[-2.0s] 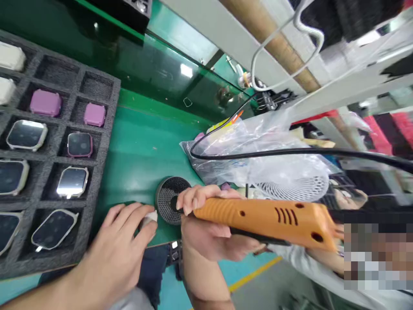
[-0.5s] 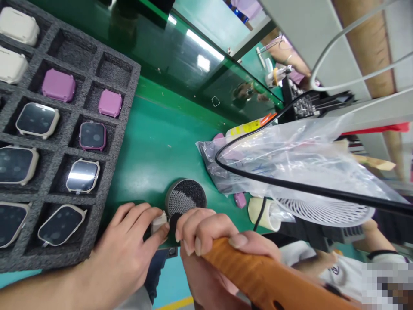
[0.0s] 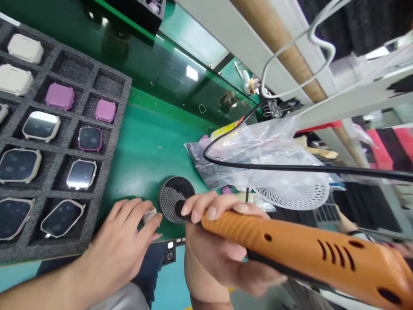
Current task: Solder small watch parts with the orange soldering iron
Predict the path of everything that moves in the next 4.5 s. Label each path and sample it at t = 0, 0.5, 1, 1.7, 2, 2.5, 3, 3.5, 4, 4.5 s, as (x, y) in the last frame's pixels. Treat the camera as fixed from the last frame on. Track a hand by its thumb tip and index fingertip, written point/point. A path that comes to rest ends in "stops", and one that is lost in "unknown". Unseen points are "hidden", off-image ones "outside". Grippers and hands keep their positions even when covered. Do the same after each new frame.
orange soldering iron: (287, 247) (259, 218) (274, 233) (253, 234) (233, 229) (244, 241) (267, 226) (262, 221) (271, 230) (250, 234)
left hand: (151, 228)/(161, 217) (144, 229)/(160, 220) (142, 227)/(161, 219) (145, 225)/(162, 219) (145, 225)/(163, 217) (142, 226)/(162, 219) (154, 230)/(159, 214) (144, 229)/(161, 220) (150, 228)/(163, 221) (152, 227)/(162, 219)
right hand: (287, 271)/(238, 207) (268, 244)/(230, 198) (291, 264)/(240, 203) (271, 263)/(225, 213) (252, 282)/(219, 212) (265, 279)/(210, 213) (272, 251)/(231, 199) (269, 246)/(230, 200) (295, 261)/(238, 203) (260, 253)/(220, 211)

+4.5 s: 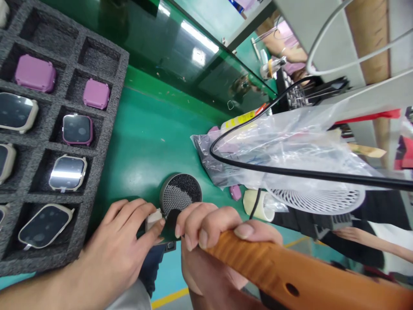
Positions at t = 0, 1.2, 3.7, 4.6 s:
orange soldering iron: (294, 279) (278, 285) (310, 258) outside
white smartwatch case: hidden hidden (143, 248) (147, 225)
left hand: (151, 232)/(163, 223) (150, 231)/(165, 223) (130, 272)/(158, 242) (134, 240)/(159, 227)
right hand: outside/(243, 233) outside/(228, 235) (329, 296)/(261, 225) unknown

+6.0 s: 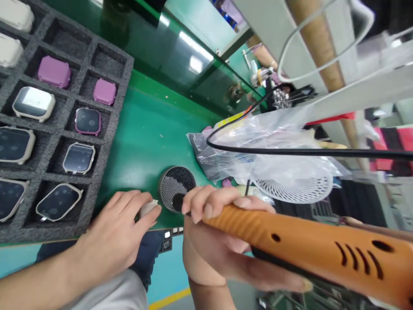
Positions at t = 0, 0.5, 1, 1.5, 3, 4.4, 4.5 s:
orange soldering iron: (290, 242) (272, 211) (275, 212) (294, 230) (250, 227) (236, 225) (235, 224)
left hand: (139, 218)/(160, 208) (144, 221)/(160, 209) (150, 218)/(160, 209) (151, 220)/(163, 211) (152, 223)/(164, 210) (152, 219)/(163, 207) (151, 218)/(163, 208)
right hand: (315, 269)/(242, 200) (286, 236)/(239, 186) (289, 242)/(239, 188) (334, 258)/(255, 198) (258, 232)/(235, 209) (238, 260)/(226, 219) (234, 251)/(224, 217)

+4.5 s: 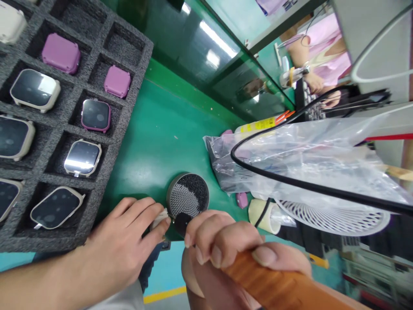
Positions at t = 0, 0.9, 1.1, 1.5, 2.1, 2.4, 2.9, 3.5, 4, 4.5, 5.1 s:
orange soldering iron: (284, 289) (271, 286) outside (350, 279) (344, 273) outside (301, 290) (267, 282) outside (344, 272) outside
left hand: (157, 234)/(171, 222) (153, 233)/(169, 221) (152, 233)/(168, 221) (151, 231)/(164, 220) (146, 230)/(166, 223) (150, 232)/(166, 225) (151, 230)/(167, 224) (152, 230)/(167, 223) (148, 233)/(169, 220) (143, 233)/(165, 221) (156, 231)/(169, 222)
right hand: outside/(268, 277) (266, 279)/(251, 252) unknown

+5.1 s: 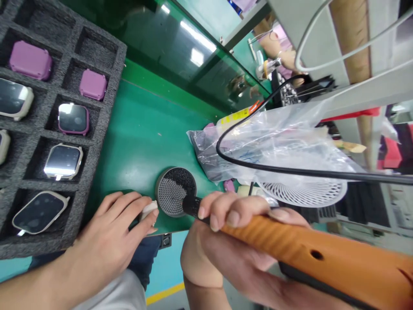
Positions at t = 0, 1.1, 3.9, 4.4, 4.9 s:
orange soldering iron: (313, 256) (239, 243) hidden (344, 255) (301, 237)
left hand: (145, 224)/(157, 215) (144, 223)/(157, 214) outside unknown
right hand: (369, 294)/(276, 216) (246, 248)/(227, 220) unknown

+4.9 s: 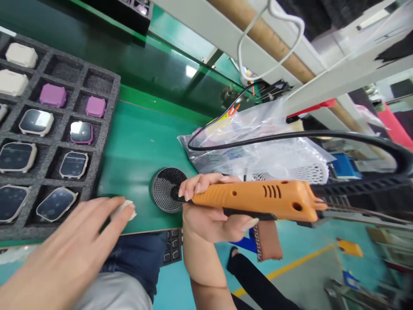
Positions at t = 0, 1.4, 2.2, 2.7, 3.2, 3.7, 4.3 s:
orange soldering iron: (248, 199) (212, 203) (211, 207) (191, 205) (253, 206) (239, 188) (230, 200)
right hand: (255, 217)/(224, 181) (234, 226)/(201, 188) (216, 218)/(201, 192) (198, 214)/(182, 189) (272, 234)/(225, 185) (252, 211)/(216, 172) (266, 215)/(216, 180)

